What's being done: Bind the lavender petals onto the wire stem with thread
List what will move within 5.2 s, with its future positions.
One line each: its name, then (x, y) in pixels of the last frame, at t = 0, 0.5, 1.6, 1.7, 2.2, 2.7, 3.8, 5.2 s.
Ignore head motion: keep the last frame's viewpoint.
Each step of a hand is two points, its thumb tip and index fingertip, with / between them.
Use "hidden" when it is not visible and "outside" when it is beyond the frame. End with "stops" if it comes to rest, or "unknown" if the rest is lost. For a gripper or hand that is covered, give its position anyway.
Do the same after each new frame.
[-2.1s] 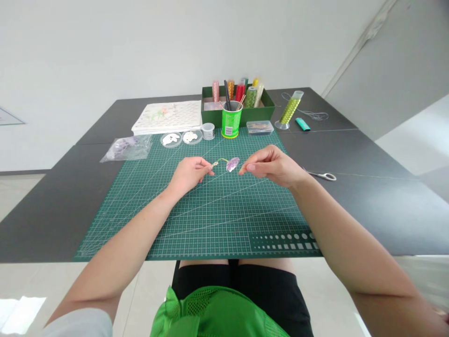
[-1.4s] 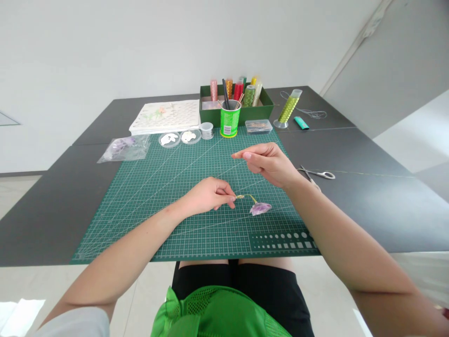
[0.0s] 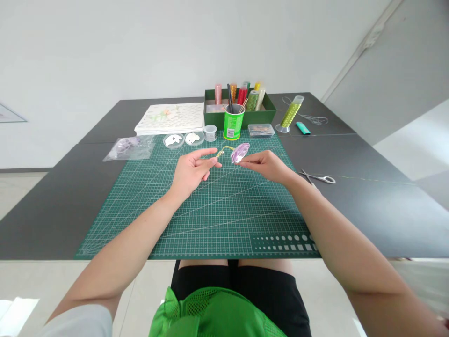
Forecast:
lavender flower on wire stem: (238, 153) (229, 147) (230, 149) (230, 149) (237, 169) (255, 204) (241, 157) (238, 176)
thin green thread: (235, 163) (240, 156) (223, 165) (224, 166) (231, 166) (232, 167) (233, 164) hidden
left hand: (219, 159)/(219, 153) (215, 156)/(217, 154) (217, 159)/(219, 157) (217, 159)/(218, 158) (220, 169)/(223, 169) (236, 196)/(237, 199) (224, 164)/(222, 168) (221, 173)/(220, 178)
right hand: (239, 165)/(237, 167) (249, 147)/(245, 158) (231, 167)/(223, 169) (232, 166)/(224, 170) (244, 162)/(235, 168) (243, 158)/(232, 162) (236, 167)/(233, 170) (248, 175)/(243, 176)

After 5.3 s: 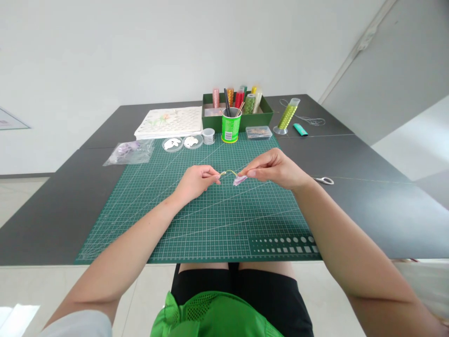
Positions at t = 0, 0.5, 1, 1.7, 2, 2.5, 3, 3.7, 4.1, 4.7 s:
lavender flower on wire stem: (238, 179) (260, 210) (262, 215) (241, 161) (224, 147) (227, 151) (238, 164) (235, 153) stops
thin green thread: hidden (235, 175) (234, 171) (231, 169) (229, 170) (246, 161) hidden hidden hidden hidden
left hand: (221, 178)/(220, 182) (237, 200)/(238, 205) (241, 203)/(241, 208) (223, 168)/(222, 173) (216, 163)/(217, 161) (219, 164)/(221, 165) (229, 175)/(231, 178) stops
right hand: (245, 176)/(240, 177) (241, 169)/(236, 169) (238, 165)/(233, 165) (234, 171)/(233, 173) (235, 172)/(231, 174) (243, 152)/(247, 155) (234, 167)/(234, 168) (232, 163)/(231, 162) (230, 163)/(234, 167) (231, 164)/(231, 167)

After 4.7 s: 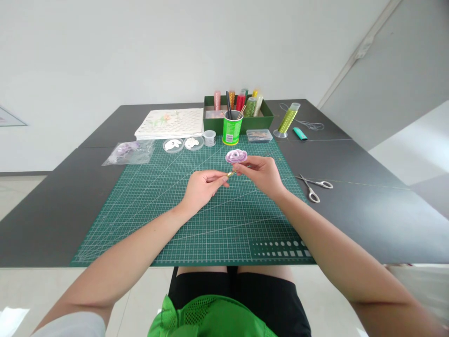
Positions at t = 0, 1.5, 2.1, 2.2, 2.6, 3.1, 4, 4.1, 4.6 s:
lavender flower on wire stem: (236, 158) (230, 155) (222, 149) (223, 150) (223, 151) (233, 162) (261, 210) (263, 211) (237, 161)
thin green thread: hidden (277, 180) (225, 172) (225, 172) (226, 173) (229, 181) (235, 172) stops
left hand: (228, 177)/(231, 179) (225, 173)/(229, 172) (220, 168)/(222, 166) (219, 169)/(222, 166) (220, 168)/(222, 169) (220, 174)/(223, 176) (239, 206)/(242, 210) (240, 207)/(242, 209) (230, 177)/(227, 179)
right hand: (232, 167)/(233, 169) (228, 175)/(219, 167) (230, 174)/(225, 175) (230, 173)/(224, 176) (232, 174)/(225, 178) (235, 179)/(232, 187) (239, 164)/(232, 165) (238, 165)/(231, 166) (234, 175)/(231, 177)

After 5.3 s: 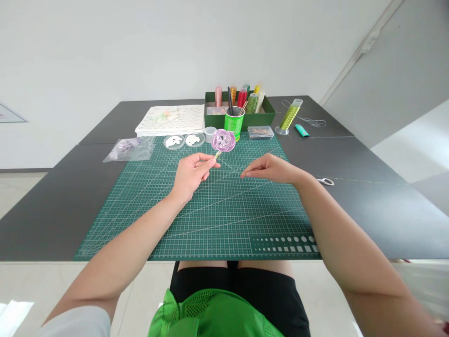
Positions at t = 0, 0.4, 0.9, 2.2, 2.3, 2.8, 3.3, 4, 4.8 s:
lavender flower on wire stem: (223, 142) (221, 144) (245, 185) (242, 162) (239, 160) (228, 147) (229, 149) (231, 158) (260, 200)
thin green thread: (234, 170) (236, 177) (237, 180) hidden hidden (244, 156) (225, 164) (225, 174) (233, 173)
left hand: (218, 159)/(216, 162) (213, 158)/(212, 161) (227, 185)/(227, 188) (226, 170)/(227, 169) (225, 168)/(225, 161) (221, 165)/(223, 160) (220, 164)/(224, 160) (218, 169)/(219, 165) (242, 203)/(237, 204)
right hand: (245, 176)/(240, 179) (248, 183)/(244, 187) (248, 182)/(239, 181) (237, 170)/(240, 176) (239, 170)/(239, 174) (255, 148)/(256, 149) (226, 170)/(219, 166) (235, 172)/(226, 179) (237, 164)/(229, 167)

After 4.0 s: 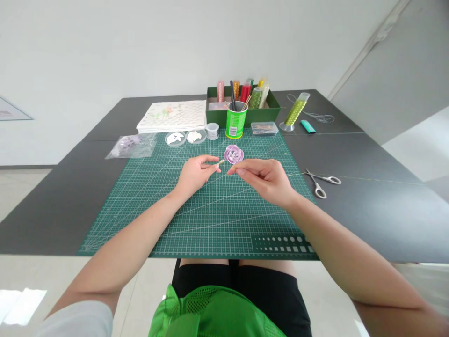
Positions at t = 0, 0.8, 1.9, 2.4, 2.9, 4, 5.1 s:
lavender flower on wire stem: (233, 155) (263, 199) (223, 140) (216, 137) (233, 157) (262, 193) (227, 144)
thin green thread: (226, 172) (235, 170) (229, 169) (234, 168) (234, 177) (235, 172) (233, 170)
left hand: (219, 166)/(220, 163) (243, 202)/(239, 203) (216, 157)/(217, 156) (210, 154)/(212, 153) (218, 167)/(221, 168) (240, 195)/(240, 197) (218, 160)/(221, 158)
right hand: (237, 170)/(227, 177) (239, 161)/(231, 165) (238, 172)/(232, 176) (245, 173)/(242, 177) (250, 178)/(241, 182) (241, 166)/(234, 167) (247, 170)/(238, 175)

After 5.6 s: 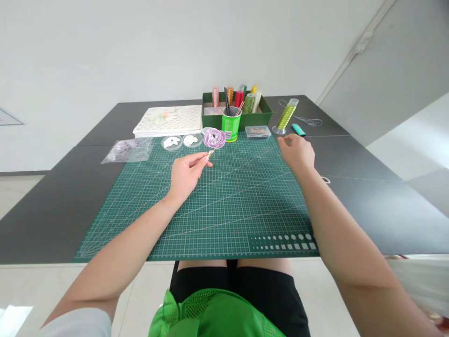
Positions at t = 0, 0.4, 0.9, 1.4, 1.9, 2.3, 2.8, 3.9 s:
lavender flower on wire stem: (214, 140) (224, 147) (221, 145) (227, 153) (244, 177) (253, 193) (251, 183) (214, 143)
thin green thread: (256, 145) (274, 160) (223, 165) (221, 175) (229, 171) (232, 177) stops
left hand: (208, 157)/(212, 155) (216, 164)/(219, 161) (216, 163)/(218, 161) (214, 165)/(216, 164) (229, 188)/(230, 191) (234, 200)/(235, 202) (233, 192)/(231, 194) (211, 159)/(208, 162)
right hand: (278, 138)/(279, 144) (230, 163)/(221, 154) (227, 167)/(222, 168) (226, 175)/(223, 181) (237, 165)/(229, 167) (238, 170)/(230, 173) (235, 175)/(229, 176) (245, 178)/(241, 183)

